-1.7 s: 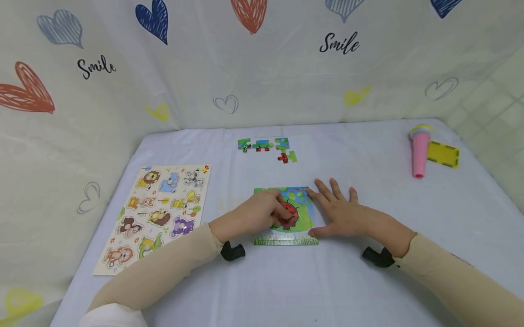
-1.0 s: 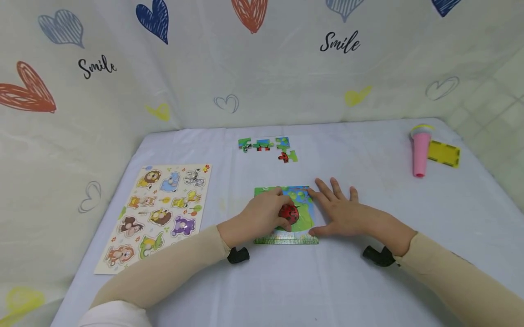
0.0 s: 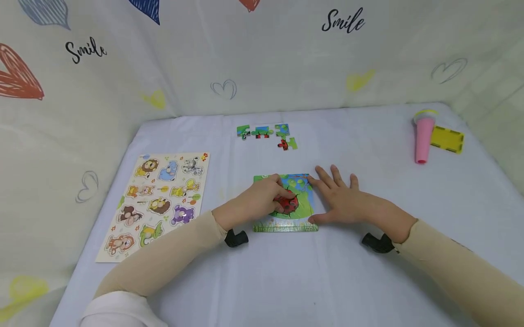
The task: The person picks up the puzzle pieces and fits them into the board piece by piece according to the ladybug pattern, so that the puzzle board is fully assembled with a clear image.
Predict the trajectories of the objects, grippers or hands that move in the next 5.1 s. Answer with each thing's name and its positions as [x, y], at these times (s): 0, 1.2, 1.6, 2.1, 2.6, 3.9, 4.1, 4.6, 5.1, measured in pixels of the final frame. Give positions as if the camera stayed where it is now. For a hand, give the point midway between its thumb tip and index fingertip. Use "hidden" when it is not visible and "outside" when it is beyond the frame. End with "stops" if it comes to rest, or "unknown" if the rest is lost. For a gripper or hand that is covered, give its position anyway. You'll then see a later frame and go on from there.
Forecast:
left hand: [297, 205] [298, 199] [293, 203] [298, 207] [295, 206] [292, 225] [289, 234] [289, 227] [282, 222]

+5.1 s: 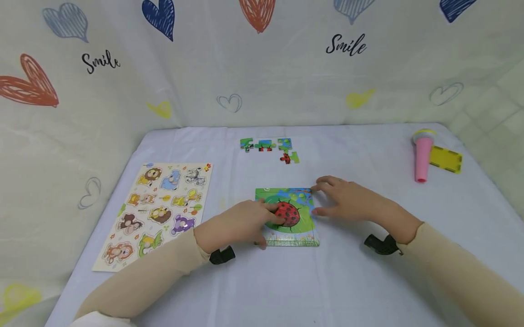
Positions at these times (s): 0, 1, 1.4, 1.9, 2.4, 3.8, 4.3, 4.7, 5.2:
red and light-green puzzle piece: [290, 158] [288, 158] [289, 158] [290, 168] [294, 176] [301, 211] stops
left hand: [282, 234] [270, 220] [271, 220] [271, 220] [270, 220] [271, 220] [281, 230] [285, 232] [285, 233]
right hand: [319, 201] [300, 164] [300, 165] [299, 170] [303, 179] [309, 217] [306, 218] [308, 216] [311, 215]

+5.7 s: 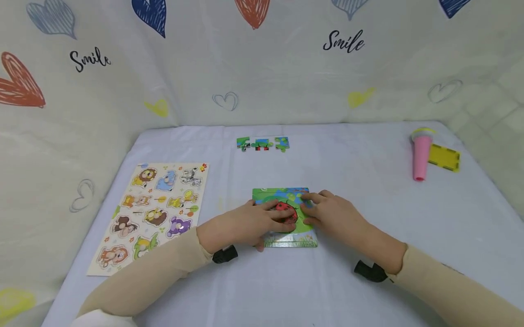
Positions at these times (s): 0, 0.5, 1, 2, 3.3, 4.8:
green corner puzzle piece with black marking: [243, 143] [243, 143] [243, 143] [243, 143] [244, 143] [262, 189]
left hand: [286, 240] [285, 237] [282, 233] [253, 165] [248, 145] [266, 191]
right hand: [311, 217] [313, 221] [312, 228] stops

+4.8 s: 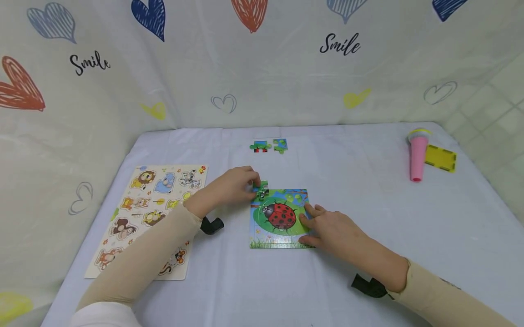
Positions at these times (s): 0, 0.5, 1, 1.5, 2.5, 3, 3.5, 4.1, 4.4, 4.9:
green corner puzzle piece with black marking: [260, 190] [261, 200] [265, 203] [266, 204] [268, 203] [268, 202] stops
left hand: [264, 192] [270, 205] [273, 212] [277, 207] [278, 207] [274, 211] [275, 199] [268, 156] [266, 147] [269, 147]

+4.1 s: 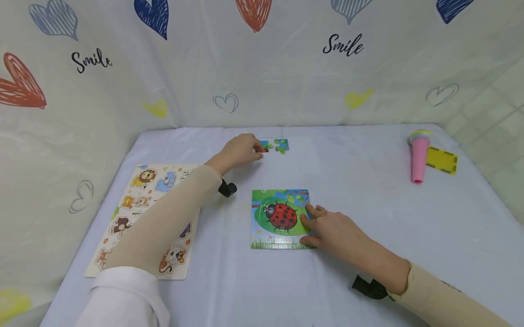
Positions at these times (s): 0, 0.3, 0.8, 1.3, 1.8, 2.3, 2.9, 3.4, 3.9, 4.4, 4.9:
blue, green and red puzzle piece: [264, 146] [262, 146] [262, 146] [262, 146] [264, 150] [271, 159] [283, 186] [280, 197] stops
left hand: [269, 156] [268, 147] [270, 147] [270, 145] [271, 151] [279, 162] [292, 187] [291, 202] stops

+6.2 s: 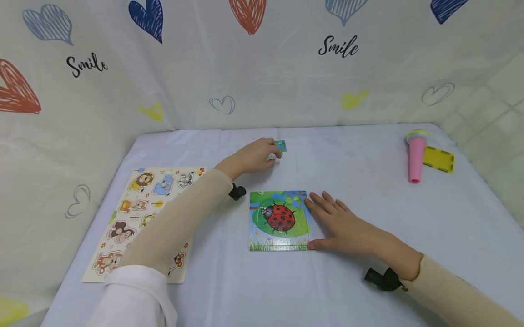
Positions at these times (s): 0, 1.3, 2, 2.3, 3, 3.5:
blue and green corner puzzle piece: [281, 146] [282, 152] [295, 184] [298, 196] [295, 201] [296, 200]
left hand: [284, 160] [286, 153] [298, 188] [301, 200] [302, 207] [305, 206]

